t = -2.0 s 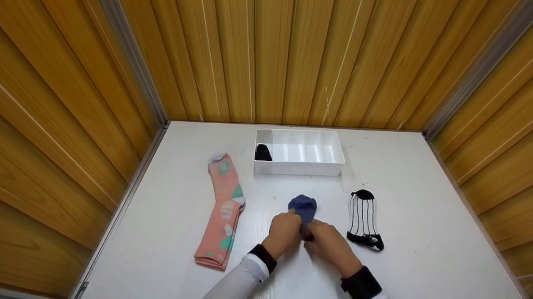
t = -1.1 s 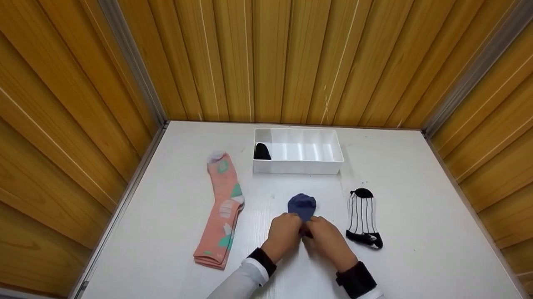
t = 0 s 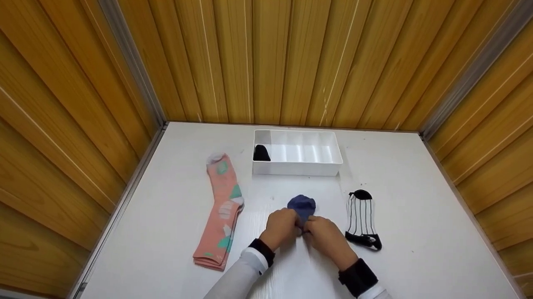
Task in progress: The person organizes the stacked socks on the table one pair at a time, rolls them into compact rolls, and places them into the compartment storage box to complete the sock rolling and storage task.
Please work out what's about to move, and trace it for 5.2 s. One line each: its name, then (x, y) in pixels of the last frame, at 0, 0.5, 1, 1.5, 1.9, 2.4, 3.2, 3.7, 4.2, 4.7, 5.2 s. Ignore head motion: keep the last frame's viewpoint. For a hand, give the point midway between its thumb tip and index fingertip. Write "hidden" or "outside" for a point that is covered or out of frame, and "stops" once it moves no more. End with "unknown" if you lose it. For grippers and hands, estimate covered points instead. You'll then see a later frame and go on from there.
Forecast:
left hand: (305, 233) (301, 228) (302, 228) (303, 226) stops
right hand: (310, 237) (309, 233) (308, 234) (308, 227) (308, 232) (309, 229) stops

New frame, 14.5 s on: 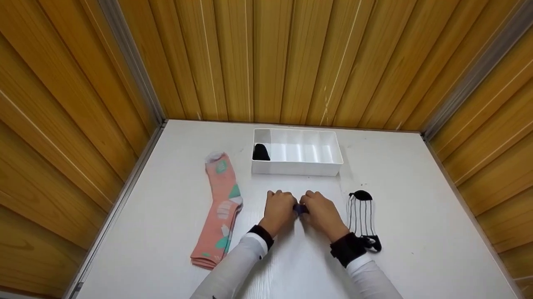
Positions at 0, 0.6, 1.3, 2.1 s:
blue pair of socks: (300, 209) (298, 206) (292, 206) (300, 177)
left hand: (300, 212) (298, 210) (267, 155) (266, 161)
right hand: (307, 213) (307, 210) (306, 211) (306, 184)

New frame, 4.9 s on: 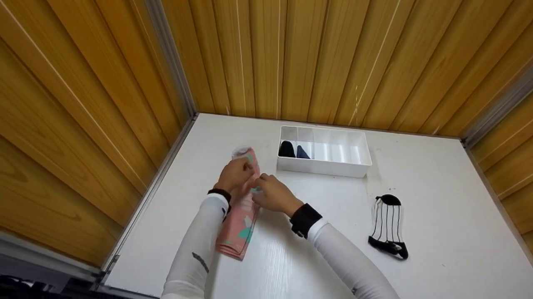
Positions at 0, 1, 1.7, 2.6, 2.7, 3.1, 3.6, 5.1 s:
pink patterned pair of socks: (245, 199) (275, 219) (318, 224) stops
left hand: (257, 174) (274, 215) (315, 218) (307, 288) (308, 286) (309, 286) (310, 284) (308, 272)
right hand: (258, 195) (281, 230) (324, 234) (315, 297) (316, 296) (318, 296) (317, 292) (318, 286)

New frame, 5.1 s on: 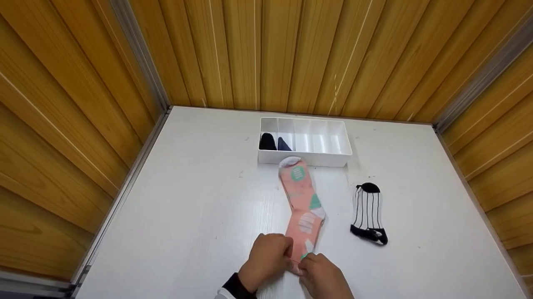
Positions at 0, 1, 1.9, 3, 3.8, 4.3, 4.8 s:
left hand: (294, 265) (294, 266) (295, 264) (298, 257) (299, 256) (298, 253) (297, 251)
right hand: (304, 279) (303, 272) (306, 273) (306, 262) (306, 261) stops

